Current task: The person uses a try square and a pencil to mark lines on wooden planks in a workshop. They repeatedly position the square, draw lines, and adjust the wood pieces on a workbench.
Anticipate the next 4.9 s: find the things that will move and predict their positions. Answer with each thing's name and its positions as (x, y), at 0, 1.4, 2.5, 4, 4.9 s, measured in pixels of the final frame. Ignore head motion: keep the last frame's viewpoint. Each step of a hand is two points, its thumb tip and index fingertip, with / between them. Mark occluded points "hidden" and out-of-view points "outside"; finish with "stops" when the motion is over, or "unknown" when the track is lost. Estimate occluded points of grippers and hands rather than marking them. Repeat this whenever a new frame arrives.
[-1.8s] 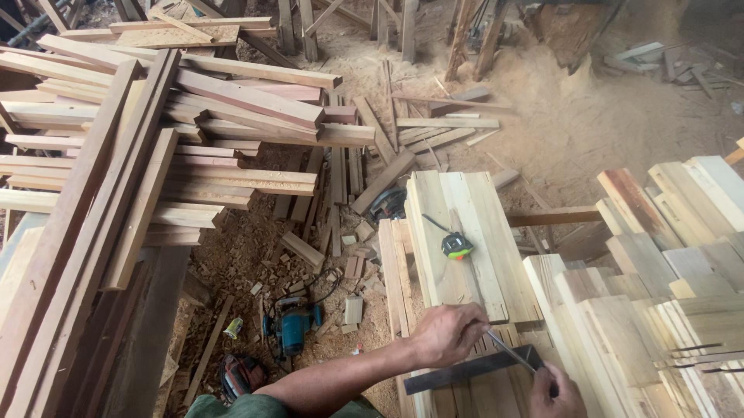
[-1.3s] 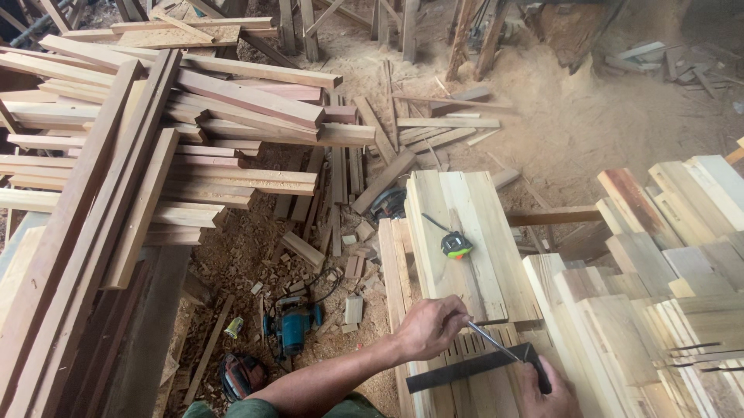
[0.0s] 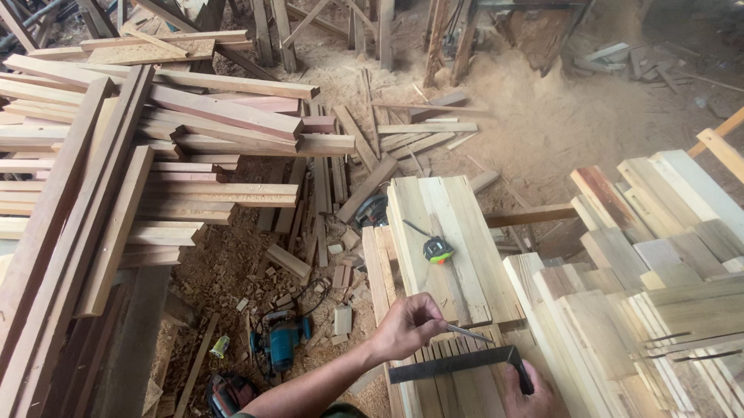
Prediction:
black metal try square: (465, 361) (438, 343) (411, 311) (429, 302) (435, 306)
silver-blue pencil: (463, 331) (392, 281) (351, 233) (376, 241) (390, 246)
left hand: (443, 325)/(437, 326) (372, 302)/(378, 302) (333, 246)/(337, 249) (360, 251)/(365, 254) (372, 254)/(375, 257)
right hand: (505, 363)/(521, 357) (471, 344)/(492, 341) (440, 293)/(452, 289) (464, 299)/(475, 298) (468, 306)/(480, 300)

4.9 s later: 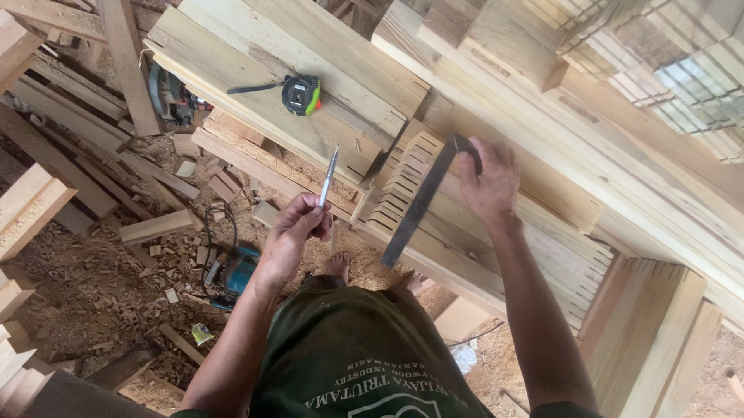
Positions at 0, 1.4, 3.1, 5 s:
silver-blue pencil: (328, 179) (396, 207) hidden hidden
left hand: (319, 212)/(327, 211) (387, 234)/(373, 229) (375, 193)/(380, 180) unknown
right hand: (464, 157)/(471, 139) (464, 141)/(476, 124) unknown

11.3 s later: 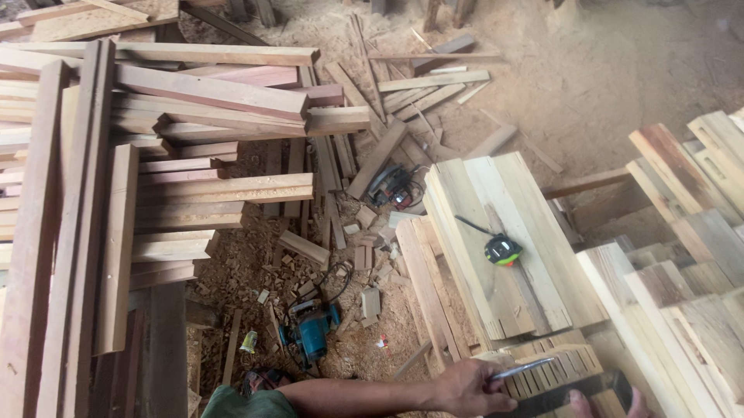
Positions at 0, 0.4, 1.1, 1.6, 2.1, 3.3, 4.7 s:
black metal try square: hidden (565, 394) (558, 410) (561, 406) (554, 403) (554, 410) (554, 409)
silver-blue pencil: (520, 369) (524, 321) (661, 17) (586, 282) (578, 337) hidden hidden
left hand: (508, 406)/(482, 397) (509, 342)/(495, 349) (627, 66)/(618, 118) (568, 295)/(557, 300) (556, 351)/(562, 338) (603, 389)/(593, 376) (527, 383)/(529, 396)

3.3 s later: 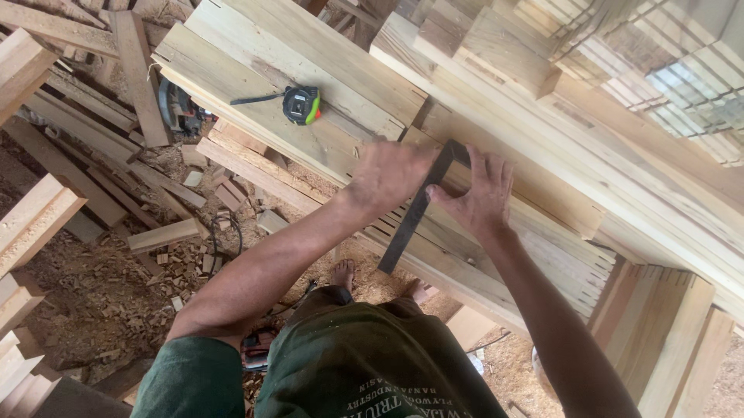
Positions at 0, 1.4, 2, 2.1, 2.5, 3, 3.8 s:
left hand: (430, 158)/(419, 153) (380, 203)/(389, 210) (414, 174)/(407, 179) (419, 166)/(412, 166) (424, 155)/(419, 160) (387, 227)/(396, 207) (377, 237)/(384, 221)

